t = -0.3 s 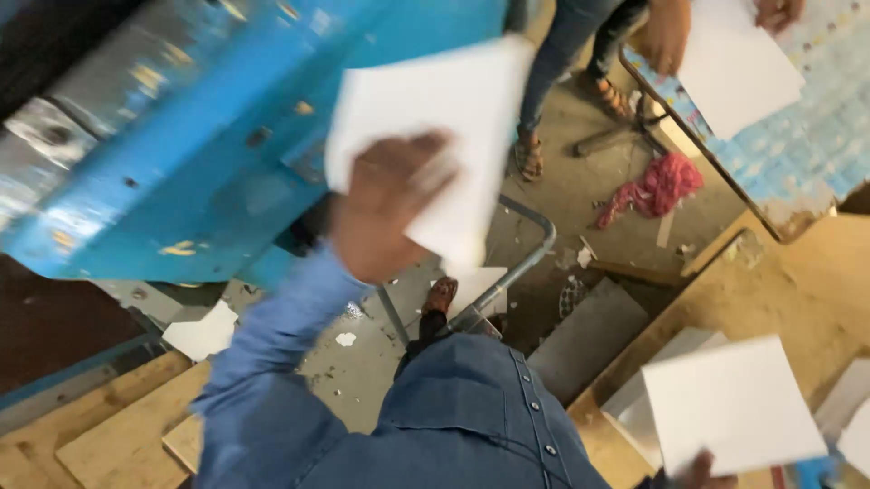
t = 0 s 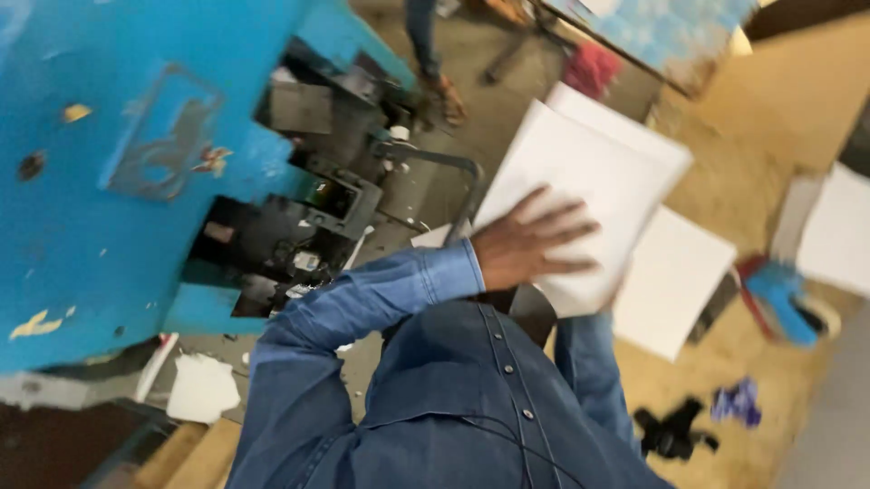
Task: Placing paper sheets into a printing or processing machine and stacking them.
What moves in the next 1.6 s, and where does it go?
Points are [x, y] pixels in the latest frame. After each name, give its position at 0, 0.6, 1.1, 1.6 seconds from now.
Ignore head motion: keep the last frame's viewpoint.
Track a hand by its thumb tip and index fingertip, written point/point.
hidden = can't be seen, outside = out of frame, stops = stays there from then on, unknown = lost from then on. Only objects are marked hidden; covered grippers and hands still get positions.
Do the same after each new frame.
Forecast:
white paper sheet: hidden [390, 164] [314, 152] [203, 110]
thin stack of white paper sheets: [612, 156] [523, 147] [508, 164] [654, 268]
left hand: [529, 287]/[587, 258] [336, 214]/[317, 184] [240, 175]/[228, 170] [209, 167]/[190, 134]
right hand: [606, 266]/[638, 261] [514, 233]/[534, 213] [528, 237]/[541, 215] [657, 319]/[681, 302]

